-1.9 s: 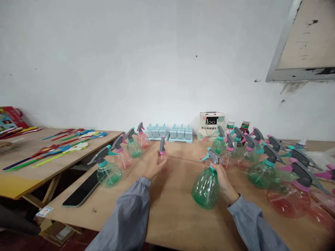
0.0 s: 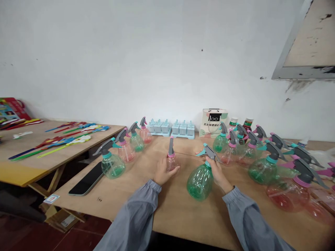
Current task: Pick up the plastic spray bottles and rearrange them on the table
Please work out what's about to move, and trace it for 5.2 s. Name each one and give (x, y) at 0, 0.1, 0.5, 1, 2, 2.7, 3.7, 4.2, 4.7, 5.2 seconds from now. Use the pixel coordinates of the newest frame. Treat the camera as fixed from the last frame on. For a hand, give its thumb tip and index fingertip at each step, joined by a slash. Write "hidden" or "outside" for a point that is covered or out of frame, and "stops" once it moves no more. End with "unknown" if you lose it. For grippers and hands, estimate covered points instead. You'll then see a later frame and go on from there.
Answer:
green spray bottle: (202, 178) (202, 178) (220, 171) (242, 169) (239, 169) stops
pink spray bottle: (171, 161) (172, 161) (171, 161) (171, 161) (171, 160) (172, 161) (203, 175) (205, 176) (206, 177) (204, 172)
green spray bottle: (112, 163) (112, 163) (112, 163) (112, 163) (112, 163) (112, 163) (112, 163) (126, 163) (149, 160) (168, 157)
left hand: (178, 166)/(171, 155) (178, 166)/(171, 155) (177, 166)/(172, 155) (178, 167)/(172, 155) (178, 167)/(172, 155) (178, 167)/(172, 155) (138, 158)/(124, 153) (128, 164)/(120, 158) unknown
right hand: (206, 156)/(202, 158) (208, 155)/(203, 158) (226, 156)/(225, 151) (244, 153)/(247, 147) (239, 156)/(248, 149) (236, 155)/(243, 150) (197, 163)/(199, 160) unknown

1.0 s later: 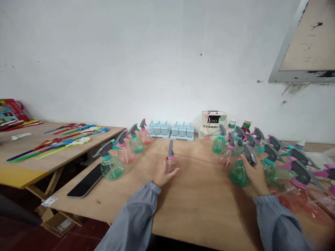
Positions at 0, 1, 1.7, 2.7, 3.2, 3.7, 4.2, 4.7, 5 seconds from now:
pink spray bottle: (171, 162) (171, 162) (171, 162) (202, 177) (204, 178) (206, 179) (203, 174) (201, 173) (203, 178)
green spray bottle: (112, 165) (112, 165) (112, 165) (112, 165) (125, 165) (148, 162) (168, 159) (169, 159) (170, 163)
left hand: (177, 169)/(171, 157) (177, 168)/(171, 157) (177, 169)/(171, 157) (138, 160)/(124, 155) (128, 165)/(119, 159) unknown
right hand: (242, 155)/(245, 148) (238, 157)/(246, 151) (235, 156)/(241, 152) (196, 164)/(199, 162) unknown

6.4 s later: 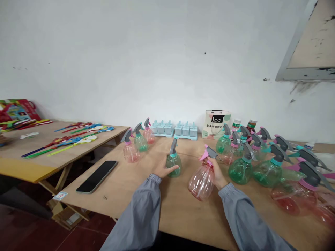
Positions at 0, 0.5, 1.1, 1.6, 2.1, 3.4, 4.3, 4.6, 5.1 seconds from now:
pink spray bottle: (203, 179) (202, 180) (260, 197) (258, 191) stops
green spray bottle: (174, 162) (173, 162) (174, 162) (177, 163) (180, 165) (199, 174) (199, 176) (198, 173) (199, 172)
pink spray bottle: (131, 150) (131, 150) (131, 150) (131, 150) (131, 150) (168, 158) (170, 159) stops
right hand: (206, 157)/(204, 158) (208, 157)/(204, 158) (262, 180)/(274, 172) unknown

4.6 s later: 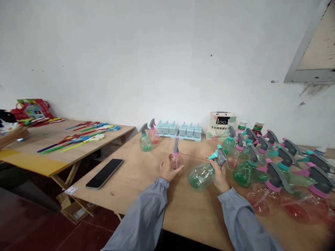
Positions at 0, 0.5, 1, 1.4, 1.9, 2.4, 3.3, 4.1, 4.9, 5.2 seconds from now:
green spray bottle: (203, 174) (204, 173) (211, 169) (213, 163) (211, 151) (212, 148) (213, 142) stops
pink spray bottle: (176, 160) (176, 160) (176, 160) (176, 160) (176, 160) (176, 160) (176, 160) (186, 164) (202, 176) (204, 175)
green spray bottle: (146, 140) (146, 140) (146, 140) (146, 140) (146, 140) (146, 140) (146, 140) (146, 140) (151, 142) (153, 143)
left hand: (182, 166)/(172, 155) (182, 167)/(173, 155) (182, 167)/(173, 155) (181, 167)/(172, 155) (182, 167)/(173, 154) (182, 167)/(172, 154) (182, 168)/(173, 155) (193, 179)/(185, 159) unknown
right hand: (210, 159)/(209, 158) (211, 159)/(210, 157) (210, 156)/(212, 153) (211, 154)/(219, 154) (208, 150)/(217, 146) (208, 154)/(218, 152) (208, 147)/(219, 147) (190, 162)/(197, 147) (196, 165)/(194, 160) (203, 161)/(200, 154)

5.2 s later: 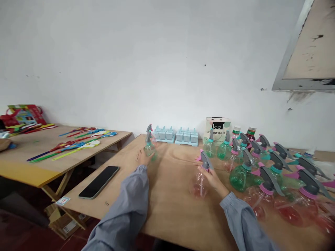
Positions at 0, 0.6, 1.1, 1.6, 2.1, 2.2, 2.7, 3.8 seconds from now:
pink spray bottle: (200, 180) (201, 178) (200, 177) (199, 176) (198, 177) (199, 176) (212, 171) (212, 159)
green spray bottle: (150, 149) (172, 165) stops
left hand: (154, 153)/(145, 149) (177, 170)/(167, 161) stops
right hand: (199, 166)/(196, 159) (207, 158)/(203, 159) (205, 160)/(204, 161) (204, 160)/(204, 160) (203, 161)/(202, 161) (203, 161)/(203, 162) (209, 156)/(212, 157) (207, 162)/(219, 159)

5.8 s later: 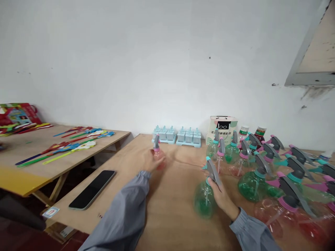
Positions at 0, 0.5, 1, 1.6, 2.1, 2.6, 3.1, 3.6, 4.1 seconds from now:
green spray bottle: (206, 194) (208, 193) (207, 193) (208, 192) (212, 194) (226, 187) (226, 181) stops
pink spray bottle: (159, 156) (169, 174) (170, 175) (169, 175) (169, 175) (170, 175) (171, 180) (180, 191) (179, 189)
left hand: (164, 160)/(157, 153) (176, 179)/(167, 168) (176, 180)/(167, 167) (176, 179)/(167, 167) (176, 179)/(167, 167) (176, 180)/(167, 167) (172, 174)/(164, 159) (178, 167)/(179, 159) (175, 169)/(175, 164)
right hand: (207, 177)/(201, 172) (217, 168)/(210, 171) (213, 173)/(208, 174) (220, 171)/(214, 171) (222, 171)/(217, 170) (229, 171)/(228, 164) (225, 175)/(231, 165) (223, 183)/(233, 172) (224, 182)/(232, 172)

